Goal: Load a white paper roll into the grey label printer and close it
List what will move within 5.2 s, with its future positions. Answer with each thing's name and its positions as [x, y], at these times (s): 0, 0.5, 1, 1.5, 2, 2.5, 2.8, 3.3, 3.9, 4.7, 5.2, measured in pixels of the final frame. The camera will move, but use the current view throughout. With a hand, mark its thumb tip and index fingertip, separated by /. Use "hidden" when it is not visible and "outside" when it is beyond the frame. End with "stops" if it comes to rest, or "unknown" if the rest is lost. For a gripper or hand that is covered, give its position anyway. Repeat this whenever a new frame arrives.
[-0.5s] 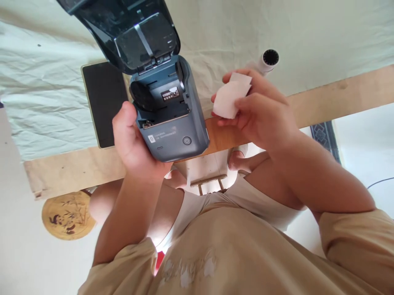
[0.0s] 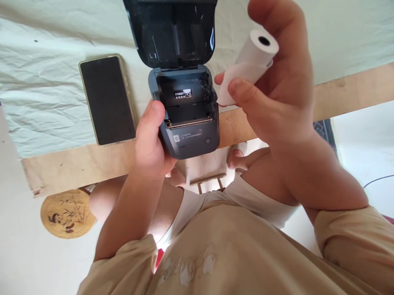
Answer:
grey label printer: [183, 108] [188, 108] [190, 111] [184, 103] [190, 105] [193, 105] [193, 105] [190, 111] [189, 115] [187, 108] [186, 111]
white paper roll with narrow core: [249, 66] [239, 78] [196, 103] [189, 117] [196, 115] [196, 116] [199, 126] [199, 141] [199, 148] [196, 141] [191, 135]
left hand: [155, 96]/[183, 94] [168, 103]/[179, 96] [175, 107]/[183, 99] [183, 123]/[168, 83] [198, 142]/[169, 75] [196, 135]/[167, 75] [195, 138]/[163, 73] [192, 135]/[164, 76] [183, 127]/[177, 90] [147, 98]/[178, 94] [143, 96]/[187, 100]
right hand: [237, 87]/[247, 13] [226, 99]/[209, 32] [213, 100]/[201, 109] [205, 142]/[202, 146] [207, 125]/[200, 115] [227, 105]/[221, 53] [225, 107]/[216, 86] [221, 97]/[219, 88] [209, 131]/[197, 75] unknown

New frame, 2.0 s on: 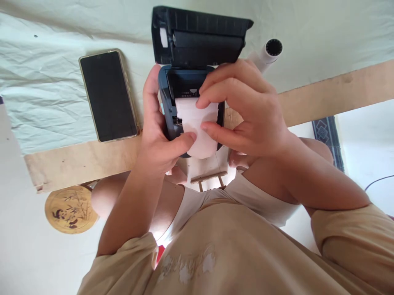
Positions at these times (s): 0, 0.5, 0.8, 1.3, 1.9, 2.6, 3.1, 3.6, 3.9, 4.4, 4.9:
grey label printer: [191, 100] [194, 100] [194, 100] [191, 106] [190, 110] [188, 103] [187, 106] [197, 108] [198, 113] [183, 105] [186, 108]
white paper roll with narrow core: [197, 111] [197, 112] [200, 122] [200, 137] [200, 144] [197, 137] [192, 132] [199, 107] [204, 109] [273, 53] [234, 78]
left hand: [199, 138]/[169, 68] [197, 131]/[167, 69] [196, 133]/[163, 67] [192, 131]/[164, 69] [183, 122]/[177, 85] [147, 93]/[178, 88] [143, 90]/[188, 94] [171, 100]/[192, 86] [177, 108]/[198, 103] [146, 89]/[185, 88] [153, 91]/[186, 90]
right hand: [208, 120]/[201, 110] [229, 98]/[223, 44] [228, 101]/[218, 79] [223, 91]/[221, 82] [210, 126]/[198, 69] unknown

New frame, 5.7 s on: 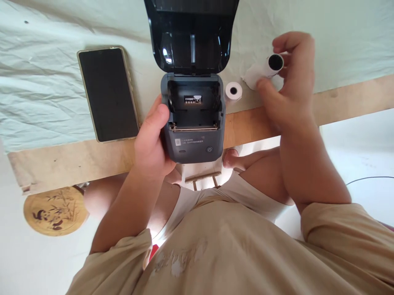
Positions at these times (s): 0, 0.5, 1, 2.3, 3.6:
white paper roll with wide black core: [266, 70] [292, 52] hidden [201, 116] [210, 151]
left hand: [162, 96]/[186, 95] [163, 98]/[186, 95] [174, 100]/[188, 90] [194, 136]/[184, 90] [193, 129]/[192, 98]
right hand: [267, 86]/[269, 49] [287, 66]/[301, 22] unknown

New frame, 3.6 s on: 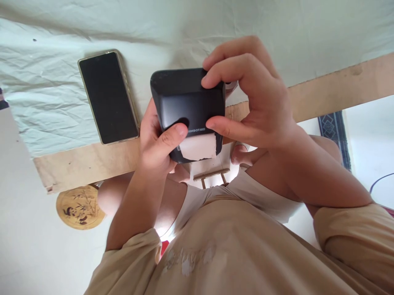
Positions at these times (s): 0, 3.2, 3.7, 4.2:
white paper roll with wide black core: [198, 146] [191, 106] [200, 114] [305, 36]
left hand: [182, 125]/[182, 91] [158, 104]/[184, 98] unknown

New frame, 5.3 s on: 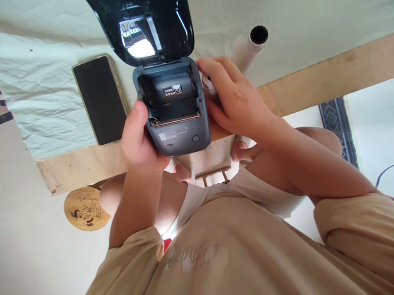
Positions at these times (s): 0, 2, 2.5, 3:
grey label printer: [172, 102] [172, 109] [176, 107] [181, 111]
white paper roll with narrow core: [209, 84] [169, 108] [177, 106] [183, 111]
left hand: [134, 99]/[168, 89] [147, 111]/[161, 89] [173, 134]/[155, 80] [185, 147]/[156, 75]
right hand: [213, 100]/[193, 64] [184, 105]/[188, 110] [206, 97]/[194, 84] unknown

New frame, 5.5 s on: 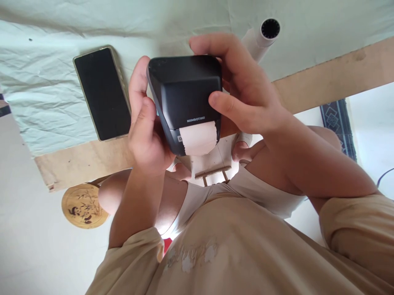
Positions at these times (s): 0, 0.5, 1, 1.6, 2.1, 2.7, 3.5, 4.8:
grey label printer: [187, 100] [181, 98] [187, 101] [197, 107] [178, 102] [183, 101] [182, 100] [191, 104]
white paper roll with wide black core: [261, 39] [261, 39] [261, 39] [261, 39] [261, 39] [261, 39] [261, 39] [194, 86]
white paper roll with narrow core: [198, 136] [187, 138] [190, 102] [205, 106] [271, 47] [227, 68] [225, 73] hidden
left hand: [140, 98]/[150, 59] [144, 97]/[150, 64] [159, 99]/[160, 61] [179, 112]/[180, 69] [139, 89]/[157, 70] [145, 91]/[168, 70] [143, 89]/[164, 64] [164, 103]/[169, 66]

